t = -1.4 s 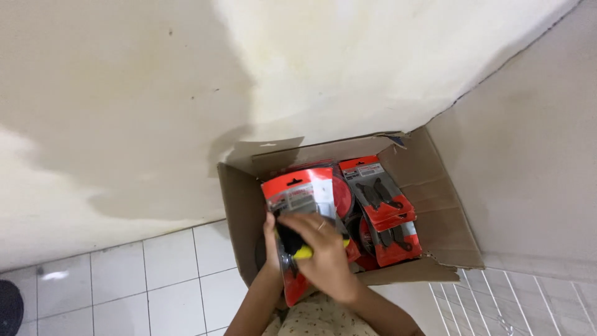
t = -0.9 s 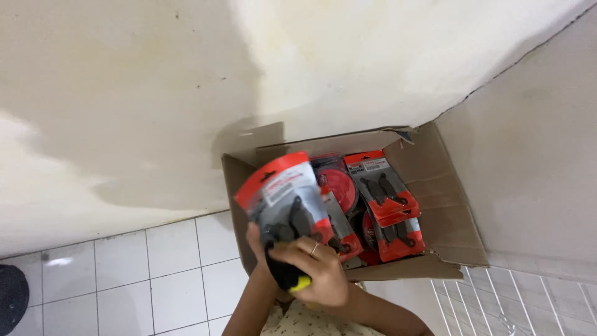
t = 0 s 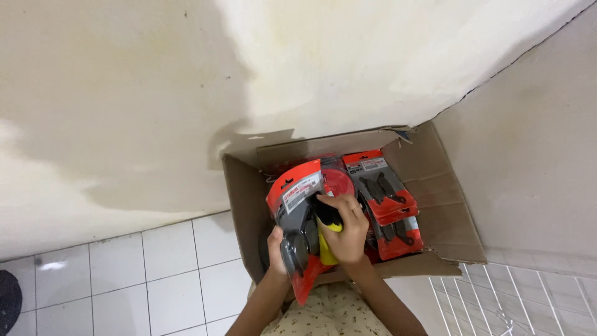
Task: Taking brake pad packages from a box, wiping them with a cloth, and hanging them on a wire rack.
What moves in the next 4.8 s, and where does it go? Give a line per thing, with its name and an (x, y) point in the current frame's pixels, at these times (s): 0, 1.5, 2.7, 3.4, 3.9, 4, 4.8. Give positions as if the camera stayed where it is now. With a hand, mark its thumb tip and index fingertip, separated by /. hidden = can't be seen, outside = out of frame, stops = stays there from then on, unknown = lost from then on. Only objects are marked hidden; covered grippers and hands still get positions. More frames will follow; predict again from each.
red and grey brake pad package: (300, 227) (450, 259) outside outside outside outside hidden
yellow and black cloth: (327, 227) hidden hidden hidden (370, 245) (370, 245) (360, 217)
left hand: (273, 227)/(295, 212) (370, 201)/(380, 195) outside outside/(580, 148) (566, 129)/(531, 149) (537, 124)/(510, 144) (341, 176)/(336, 179)
right hand: (317, 215)/(321, 198) (430, 293)/(420, 287) outside outside outside/(595, 194) outside/(586, 201) (355, 209)/(371, 199)

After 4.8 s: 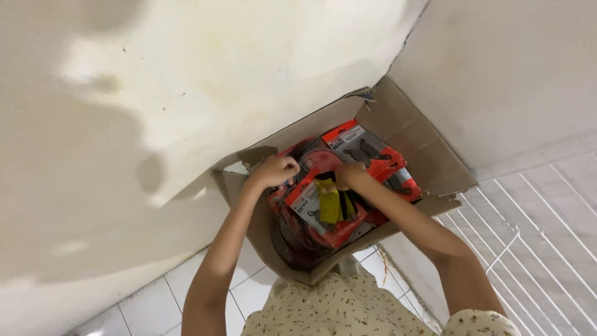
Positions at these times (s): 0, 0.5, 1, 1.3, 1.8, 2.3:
yellow and black cloth: (332, 200) (337, 170) (335, 157) (343, 169) (319, 190) (318, 171)
red and grey brake pad package: (322, 210) (322, 210) (319, 211) (283, 189) (278, 193) (276, 171)
left hand: (298, 165)/(296, 170) (292, 190)/(288, 181) (310, 202)/(306, 200) (280, 184)/(287, 177) (263, 178)/(274, 169) (237, 185)/(254, 165)
right hand: (326, 194)/(342, 178) (333, 170)/(335, 147) (338, 149)/(339, 147) (337, 162)/(327, 159) (323, 188)/(313, 174) (323, 171)/(315, 155)

